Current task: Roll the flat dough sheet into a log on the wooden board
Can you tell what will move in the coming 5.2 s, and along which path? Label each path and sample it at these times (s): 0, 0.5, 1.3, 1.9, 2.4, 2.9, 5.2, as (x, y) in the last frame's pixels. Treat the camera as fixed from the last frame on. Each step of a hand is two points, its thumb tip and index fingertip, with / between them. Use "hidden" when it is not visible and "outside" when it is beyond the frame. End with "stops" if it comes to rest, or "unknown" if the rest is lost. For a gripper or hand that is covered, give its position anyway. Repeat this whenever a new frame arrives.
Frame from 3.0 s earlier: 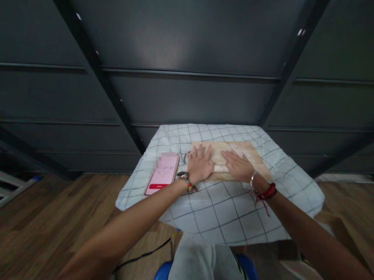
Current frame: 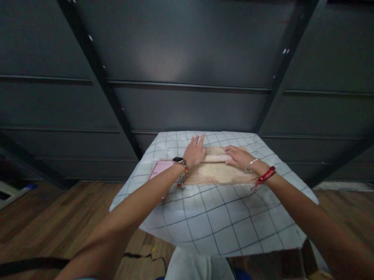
wooden rolling pin: (216, 158) (214, 160) (217, 167) (214, 160) (214, 163) (215, 168) (213, 167)
left hand: (203, 150)/(203, 137) (202, 149)/(199, 138) (203, 161)/(203, 146) (200, 147)/(197, 138) (201, 154)/(199, 142) (201, 163)/(196, 150) (202, 157)/(197, 143)
right hand: (225, 164)/(223, 159) (222, 149)/(222, 142) (229, 163)/(225, 156) (224, 150)/(223, 150) (221, 153)/(222, 149) (227, 164)/(223, 158) (224, 161)/(222, 152)

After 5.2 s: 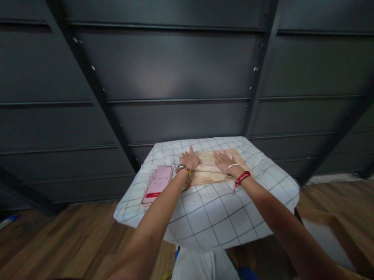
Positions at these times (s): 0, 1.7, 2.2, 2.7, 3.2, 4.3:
wooden rolling pin: (207, 168) (208, 172) (208, 172) (207, 172) (207, 172) (204, 160)
left hand: (197, 160)/(191, 148) (200, 167)/(197, 153) (200, 168)/(197, 154) (200, 168)/(196, 154) (196, 159)/(194, 148) (192, 145)/(190, 144)

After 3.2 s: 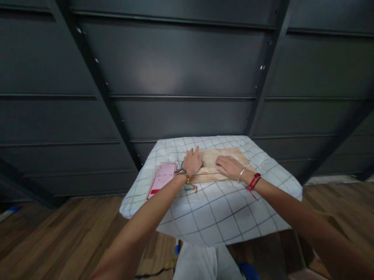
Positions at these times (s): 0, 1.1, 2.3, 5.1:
wooden rolling pin: (210, 170) (207, 159) (207, 159) (213, 159)
left hand: (200, 158)/(198, 147) (195, 143)/(194, 143) (193, 147)/(193, 145) (203, 152)/(206, 149)
right hand: (216, 168)/(215, 165) (213, 147)/(213, 147) (213, 147)/(213, 148) unknown

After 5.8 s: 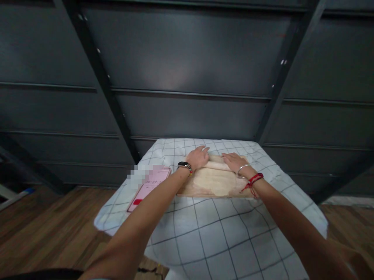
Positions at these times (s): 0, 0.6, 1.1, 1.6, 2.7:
left hand: (207, 155)/(209, 148) (209, 156)/(210, 155) (208, 164)/(209, 163) (208, 162)/(207, 163) (208, 154)/(208, 157)
right hand: (224, 159)/(222, 155) (225, 161)/(222, 160) (225, 167)/(224, 167) (224, 166)/(223, 162) (225, 159)/(223, 159)

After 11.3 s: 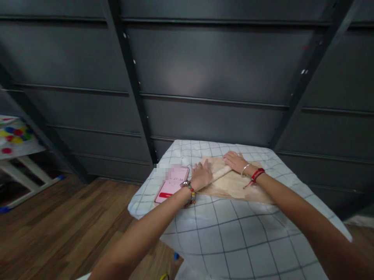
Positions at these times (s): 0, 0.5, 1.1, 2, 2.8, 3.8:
wooden rolling pin: (219, 173) (218, 173) (214, 174) (214, 171) (218, 172) (209, 176)
left hand: (209, 172)/(207, 161) (220, 174)/(209, 162) (212, 168)/(204, 158) (206, 170)/(201, 156) (211, 175)/(203, 163) (197, 170)/(190, 159)
right hand: (224, 161)/(223, 162) (214, 159)/(208, 157) (205, 158)/(196, 155) (205, 157)/(195, 153) (219, 161)/(209, 156) (201, 158)/(192, 154)

